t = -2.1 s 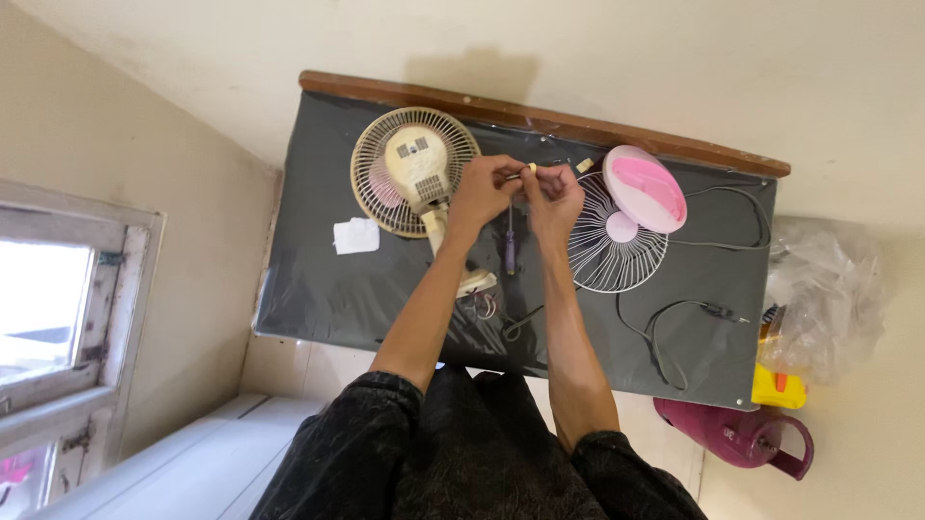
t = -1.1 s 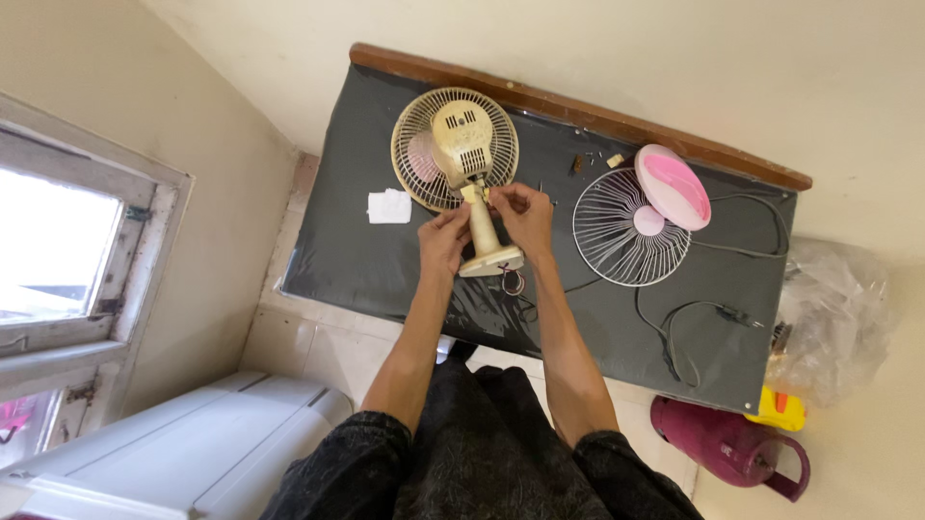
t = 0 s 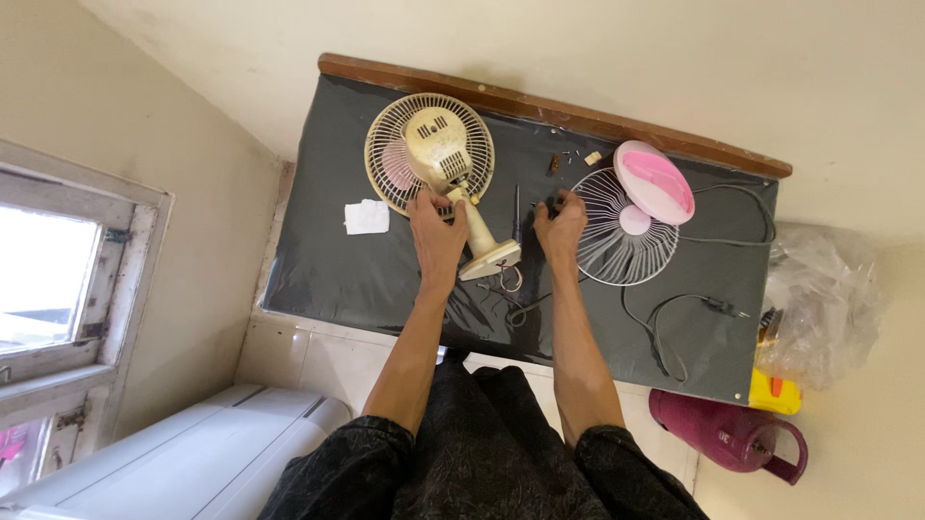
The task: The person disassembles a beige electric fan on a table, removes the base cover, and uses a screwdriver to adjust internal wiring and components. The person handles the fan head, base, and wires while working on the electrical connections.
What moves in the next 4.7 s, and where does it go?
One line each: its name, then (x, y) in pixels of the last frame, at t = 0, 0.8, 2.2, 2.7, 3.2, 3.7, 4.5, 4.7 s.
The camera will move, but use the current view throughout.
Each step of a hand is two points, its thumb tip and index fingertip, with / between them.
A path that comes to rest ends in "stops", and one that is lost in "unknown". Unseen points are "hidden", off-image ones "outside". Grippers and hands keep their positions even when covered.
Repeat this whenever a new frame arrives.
small metal bolt: hidden hidden hidden hidden hidden (525, 172) (444, 209) (443, 203)
left hand: (460, 205)/(444, 207) (578, 200)/(580, 190) (575, 199)/(581, 179) (569, 199)/(572, 186) (604, 181)/(613, 165) (526, 180)/(529, 160) (442, 213)/(440, 210) (447, 209)/(447, 206)
right hand: (542, 205)/(561, 193) (605, 212)/(619, 197) (597, 195)/(608, 181) (586, 191)/(591, 183) (611, 176)/(621, 170) (532, 178)/(528, 169) (465, 196)/(470, 186) (468, 193)/(469, 186)

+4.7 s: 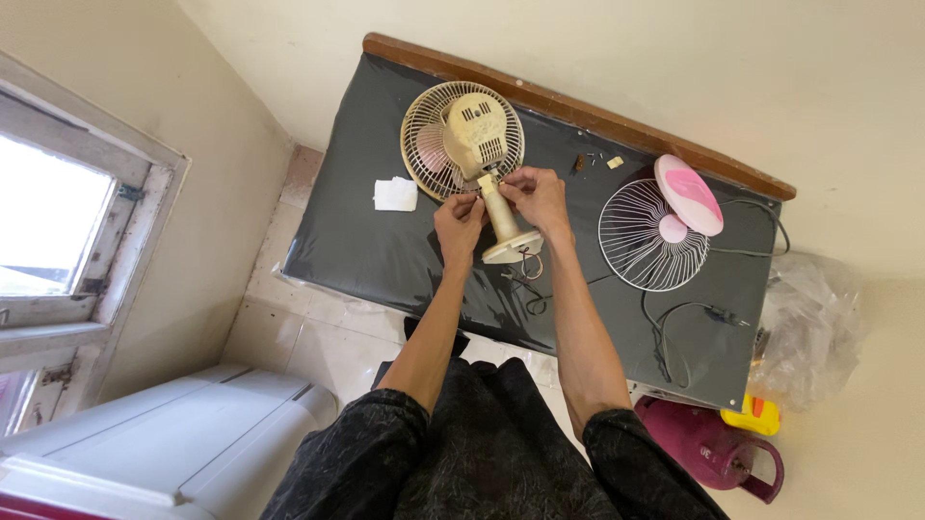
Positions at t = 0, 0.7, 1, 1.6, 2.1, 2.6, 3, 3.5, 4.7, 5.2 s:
right hand: (503, 186)/(504, 179) (501, 186)/(500, 182) (500, 188)/(499, 182) (499, 183)/(500, 189) (501, 181)/(504, 188) (500, 178)/(510, 199) (503, 194)/(499, 184) (506, 188)/(503, 182) (506, 180)/(508, 192) (501, 181)/(508, 193)

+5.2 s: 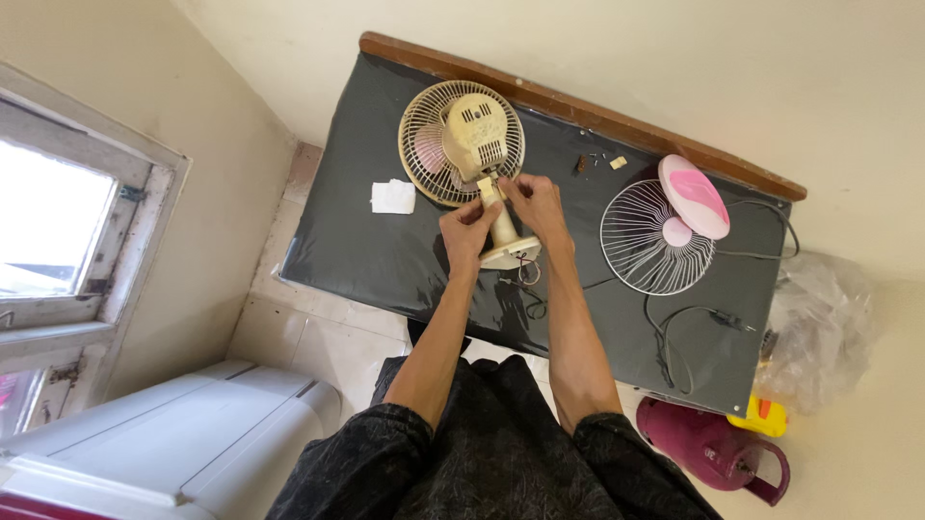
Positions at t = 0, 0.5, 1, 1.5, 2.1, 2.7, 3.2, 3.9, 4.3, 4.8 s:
beige electric fan with pink blades: (480, 156) (480, 154) (481, 155) (484, 156) (485, 156) (480, 147) (469, 145) (504, 109) (518, 120) (503, 129)
left hand: (498, 204)/(488, 198) (498, 205)/(490, 198) (498, 205)/(488, 196) (499, 206)/(489, 196) (501, 207)/(490, 198) (498, 202)/(480, 194) (494, 208)/(474, 197) (499, 200)/(481, 174) (501, 211)/(487, 185) (490, 211)/(479, 203)
right hand: (503, 180)/(509, 192) (506, 197)/(503, 182) (502, 178)/(505, 193) (507, 191)/(506, 181) (504, 198)/(502, 184) (499, 182)/(498, 175) (442, 151)/(514, 97) (484, 131)/(556, 107) (484, 153)/(561, 143) (468, 174)/(539, 163)

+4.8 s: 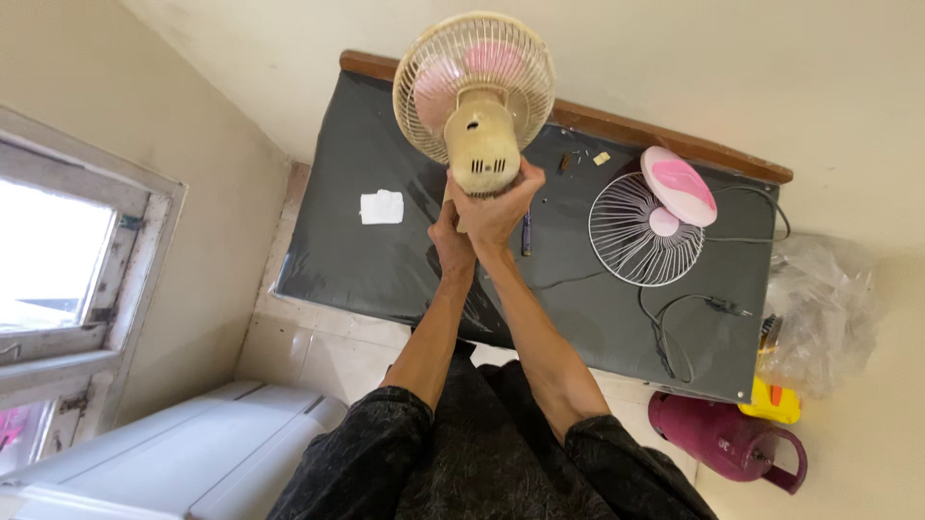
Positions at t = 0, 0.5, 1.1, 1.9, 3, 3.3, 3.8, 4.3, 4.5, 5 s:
left hand: (476, 209)/(464, 203) (475, 209)/(460, 192) (476, 209)/(461, 192) (475, 209)/(461, 194) (472, 210)/(459, 190) (475, 205)/(461, 190) (476, 207)/(461, 190) (479, 206)/(464, 188) (481, 205)/(450, 171) (487, 203)/(470, 181)
right hand: (448, 173)/(516, 156) (477, 193)/(523, 157) (490, 194)/(487, 190) (491, 191)/(487, 191) (484, 191)/(487, 198) (484, 190)/(487, 204) (491, 193)/(490, 188) (446, 170)/(509, 103) (449, 174)/(501, 121) (450, 195)/(505, 154)

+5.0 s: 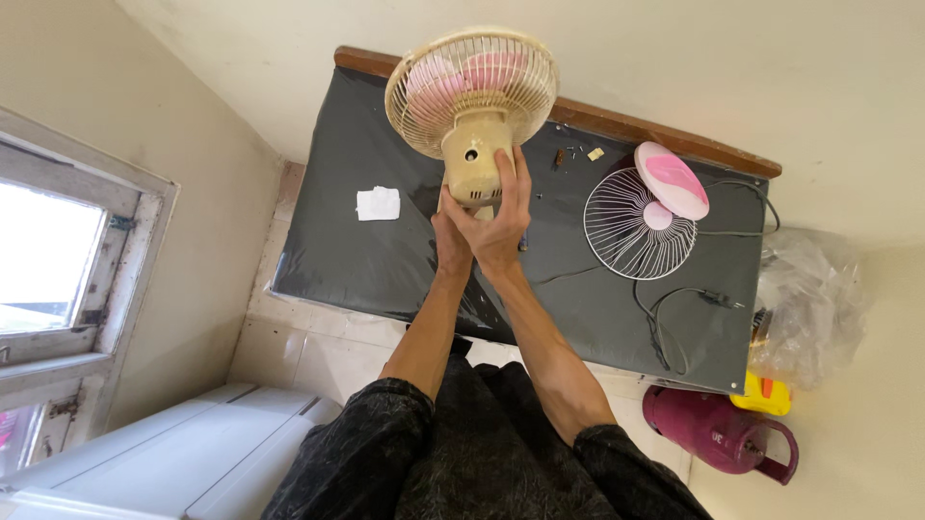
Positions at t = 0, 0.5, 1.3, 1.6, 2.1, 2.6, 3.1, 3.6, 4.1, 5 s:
beige electric fan with pink blades: (476, 133) (478, 131) (476, 126) (474, 129) (472, 127) (468, 127) (431, 151) (423, 162) (417, 174) (439, 153)
left hand: (484, 200)/(467, 178) (479, 199)/(464, 193) (473, 201)/(462, 197) (472, 202)/(461, 194) (485, 193)/(455, 181) (487, 197)/(458, 186) (482, 191)/(493, 189) (469, 194)/(477, 188) (454, 201)/(463, 193) (476, 176)/(474, 175)
right hand: (447, 192)/(502, 150) (467, 196)/(513, 150) (488, 193)/(490, 188) (489, 191)/(490, 184) (498, 187)/(491, 184) (496, 204)/(496, 196) (509, 201)/(523, 176) (512, 220)/(544, 173) (490, 231)/(520, 190) (483, 223)/(535, 174)

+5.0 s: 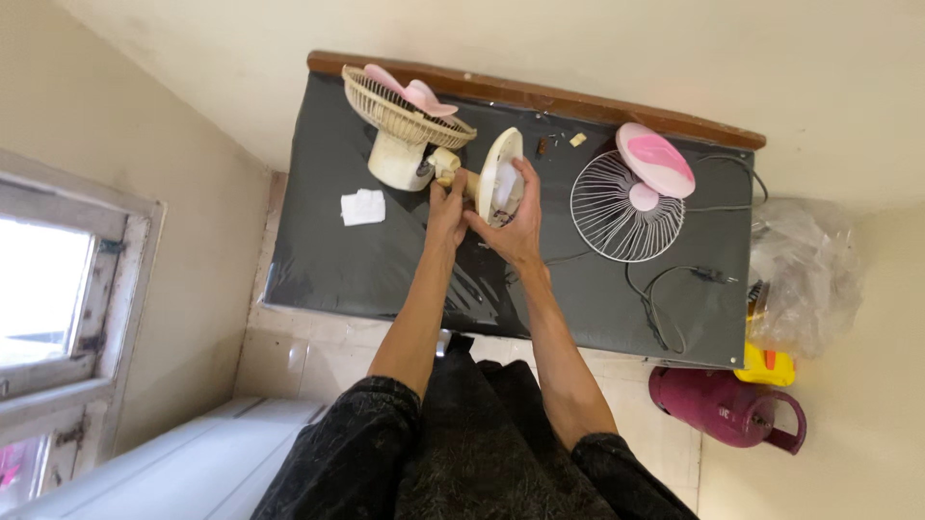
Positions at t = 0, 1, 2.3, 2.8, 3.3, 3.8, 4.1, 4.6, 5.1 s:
beige electric fan with pink blades: (419, 149) (413, 152) (424, 157) (428, 153) (427, 154) (412, 146) (403, 135) (395, 135) (395, 135)
left hand: (459, 170)/(458, 169) (446, 164)/(450, 171) (465, 183)/(443, 183) (468, 172)/(432, 170) (514, 207)/(519, 161) (498, 184)/(477, 143) (477, 177)/(457, 133) (462, 164)/(456, 138) (468, 167)/(462, 139)
right hand: (467, 215)/(515, 163) (530, 232)/(529, 215) (560, 221)/(567, 213) (555, 194)/(569, 179) (552, 179)/(568, 159) (525, 163)/(535, 153) (486, 173)/(490, 170) (495, 153)/(497, 150) (495, 153)/(491, 130)

